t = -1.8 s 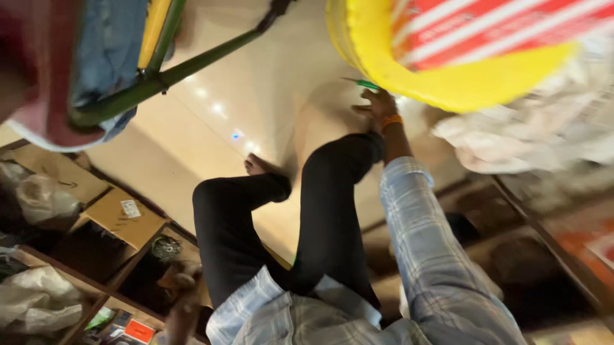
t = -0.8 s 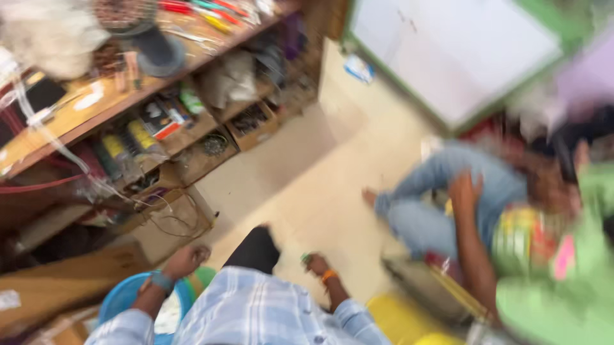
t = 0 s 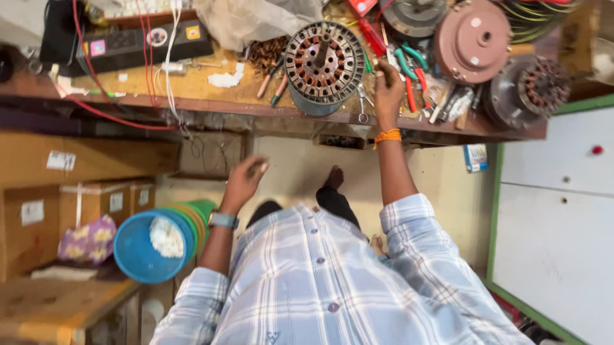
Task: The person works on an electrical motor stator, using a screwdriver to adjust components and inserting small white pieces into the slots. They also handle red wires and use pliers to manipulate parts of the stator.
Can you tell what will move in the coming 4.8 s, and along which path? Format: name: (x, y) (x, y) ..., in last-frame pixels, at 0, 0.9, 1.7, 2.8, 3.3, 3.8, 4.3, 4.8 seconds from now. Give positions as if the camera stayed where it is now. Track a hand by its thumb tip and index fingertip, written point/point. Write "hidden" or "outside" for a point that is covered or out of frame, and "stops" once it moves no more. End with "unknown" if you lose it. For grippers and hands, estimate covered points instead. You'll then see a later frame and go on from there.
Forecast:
small green screwdriver: (369, 63) (359, 38) stops
small white insulation piece: hidden hidden (215, 84) hidden (290, 129) (302, 128) (309, 132) (303, 124)
left hand: (270, 163)/(269, 153) (330, 61)/(323, 58) (223, 91)/(212, 70) (225, 114)/(225, 105) (289, 129)/(286, 131) (298, 134)/(297, 130) (307, 135)/(305, 132) (299, 128)/(299, 123)
right hand: (375, 62)/(377, 49) (341, 85)/(342, 69) (402, 118)/(399, 120) (374, 128)/(369, 130) (300, 132)/(298, 122) (308, 132)/(308, 123) (315, 133)/(317, 130) (308, 125)/(306, 120)

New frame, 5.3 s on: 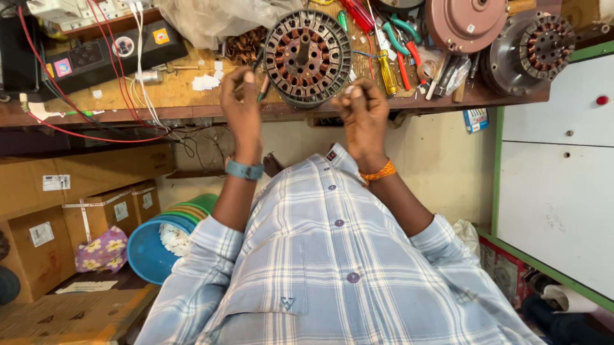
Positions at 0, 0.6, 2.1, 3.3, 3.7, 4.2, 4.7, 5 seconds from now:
small white insulation piece: (349, 91) (329, 70) hidden hidden hidden hidden hidden hidden
left hand: (256, 74)/(258, 69) (269, 53)/(270, 44) (281, 42)/(289, 33) (277, 44)/(280, 20) (260, 46)/(258, 34) (312, 104)/(310, 81) (310, 105)/(311, 102) (295, 94)/(296, 95)
right hand: (352, 88)/(350, 86) (334, 69)/(335, 64) (331, 62)/(331, 60) (333, 62)/(335, 64) (319, 85)/(325, 70) (339, 94)/(336, 94) (319, 113)/(318, 106) (326, 103)/(325, 94)

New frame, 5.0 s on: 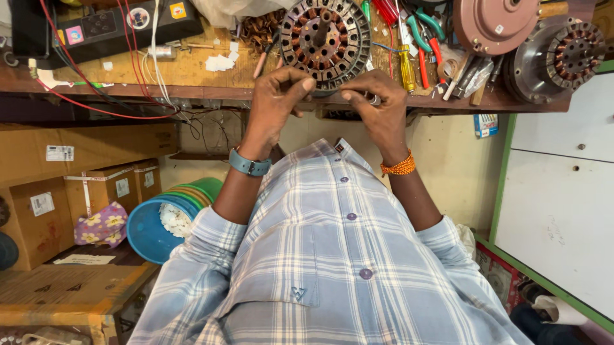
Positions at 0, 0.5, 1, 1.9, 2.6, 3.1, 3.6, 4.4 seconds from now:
left hand: (312, 83)/(311, 83) (323, 72)/(318, 60) (340, 79)/(337, 64) (338, 78)/(337, 54) (339, 78)/(334, 58) (340, 74)/(339, 65) (339, 73)/(337, 66) (340, 70)/(338, 67)
right hand: (342, 94)/(343, 85) (382, 84)/(380, 90) (368, 78)/(371, 84) (358, 76)/(360, 75) (358, 75)/(362, 76) (355, 79)/(357, 78) (351, 113)/(360, 98) (347, 106)/(355, 89)

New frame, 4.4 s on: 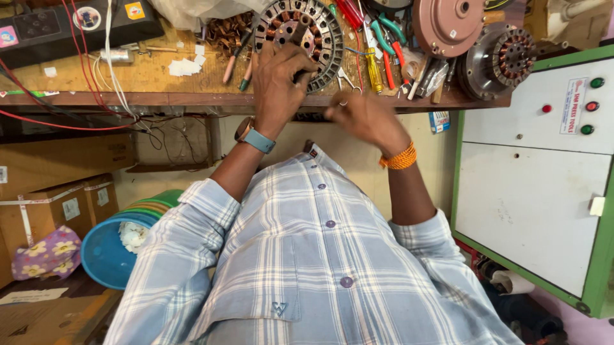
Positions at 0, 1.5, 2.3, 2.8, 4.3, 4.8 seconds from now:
left hand: (312, 72)/(311, 70) (321, 69)/(316, 65) (321, 68)/(318, 65) (313, 71)/(311, 65) (314, 89)/(319, 69) (312, 77)/(313, 69)
right hand: (322, 108)/(328, 92) (335, 68)/(338, 64) (332, 63)/(334, 59) (402, 21)/(403, 18) (323, 83)/(321, 81) (321, 82)/(319, 82)

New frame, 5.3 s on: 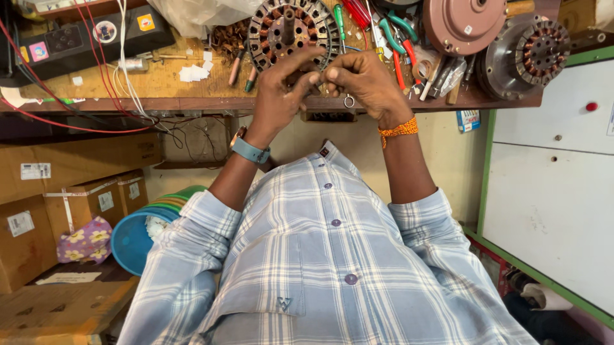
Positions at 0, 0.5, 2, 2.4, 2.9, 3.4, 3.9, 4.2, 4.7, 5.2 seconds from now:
left hand: (318, 75)/(319, 57) (324, 76)/(326, 62) (298, 77)/(293, 52) (310, 78)/(315, 49) (313, 71)/(315, 54) (314, 70)/(314, 61) (312, 69)/(315, 60) (312, 64)/(314, 52) (314, 64)/(314, 51) (313, 66)/(316, 57)
right hand: (327, 71)/(325, 78) (330, 72)/(331, 72) (340, 65)/(343, 67) (331, 69)/(334, 73) (330, 68)/(333, 71) (330, 69)/(332, 72) (328, 94)/(329, 81) (328, 78)/(331, 44) (324, 75)/(328, 36) (335, 67)/(344, 22)

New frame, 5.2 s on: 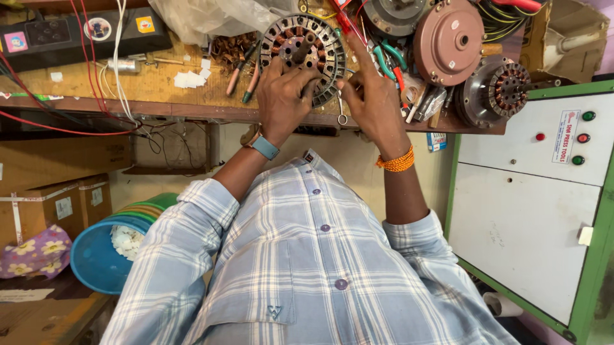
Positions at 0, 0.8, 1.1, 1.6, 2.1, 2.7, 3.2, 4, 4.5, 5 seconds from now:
copper-wound motor stator with shaft: (302, 59) (301, 58) (302, 58) (300, 57) (300, 56) (301, 55) (301, 55) (301, 51) (289, 57) (290, 54)
small steel scissors: (342, 109) (342, 109) (342, 109) (342, 109) (342, 109) (342, 109) (342, 109) (355, 106) (361, 104) hidden
left hand: (313, 84)/(317, 75) (316, 82)/(318, 77) (315, 83)/(318, 77) (315, 82)/(316, 77) (315, 82)/(316, 77) (315, 83)/(316, 77) (314, 82)/(316, 76) (313, 81)/(315, 73) (243, 58)/(239, 45) (252, 24)/(258, 35)
right hand: (336, 87)/(347, 46) (326, 106)/(325, 93) (332, 105)/(337, 82) (326, 108)/(333, 86) (331, 111)/(336, 95) (326, 81)/(329, 76) (334, 90)/(332, 97) (336, 92)/(339, 97) (350, 95)/(354, 88) (347, 87)/(347, 66)

